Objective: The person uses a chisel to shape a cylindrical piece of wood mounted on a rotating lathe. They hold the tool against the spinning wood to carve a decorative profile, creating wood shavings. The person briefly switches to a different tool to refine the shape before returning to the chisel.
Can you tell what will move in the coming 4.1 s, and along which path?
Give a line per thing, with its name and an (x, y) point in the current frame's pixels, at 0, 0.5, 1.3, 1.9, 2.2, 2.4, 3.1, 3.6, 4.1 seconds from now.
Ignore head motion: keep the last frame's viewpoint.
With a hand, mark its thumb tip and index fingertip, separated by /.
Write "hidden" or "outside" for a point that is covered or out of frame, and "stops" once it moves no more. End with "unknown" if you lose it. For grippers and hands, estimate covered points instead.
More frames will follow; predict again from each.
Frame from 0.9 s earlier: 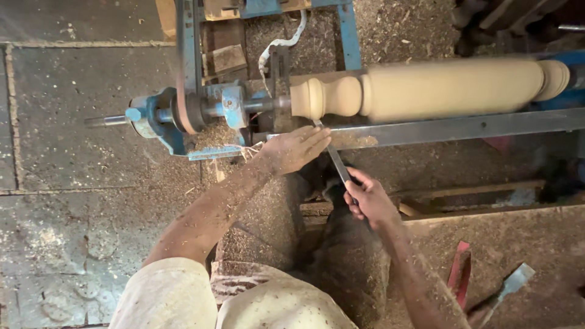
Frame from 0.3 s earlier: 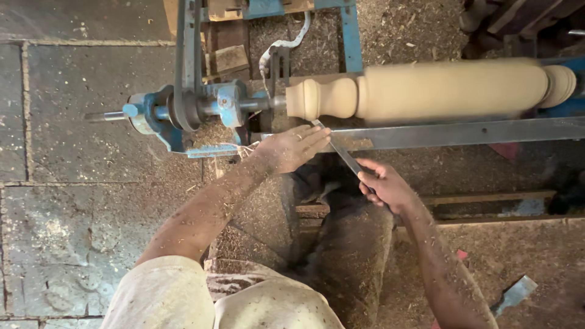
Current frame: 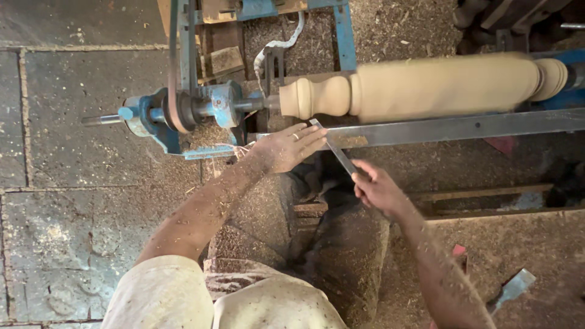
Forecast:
long flat steel chisel: (348, 164) (339, 167) (337, 165) (313, 176) (291, 177) (290, 175) (287, 172) (285, 170) (280, 172)
left hand: (303, 154)/(323, 136) (303, 153)/(322, 134) (302, 154)/(322, 134) (302, 163)/(314, 141) (286, 157)/(301, 139) (285, 156)/(299, 137) (288, 155)/(299, 135) stops
right hand: (354, 177)/(350, 163) (342, 179)/(342, 166) (342, 180)/(342, 167) (313, 192)/(306, 185) (291, 184)/(294, 171) (288, 182)/(294, 165) (284, 179)/(291, 162) (282, 178)/(290, 161) (278, 174)/(271, 172)

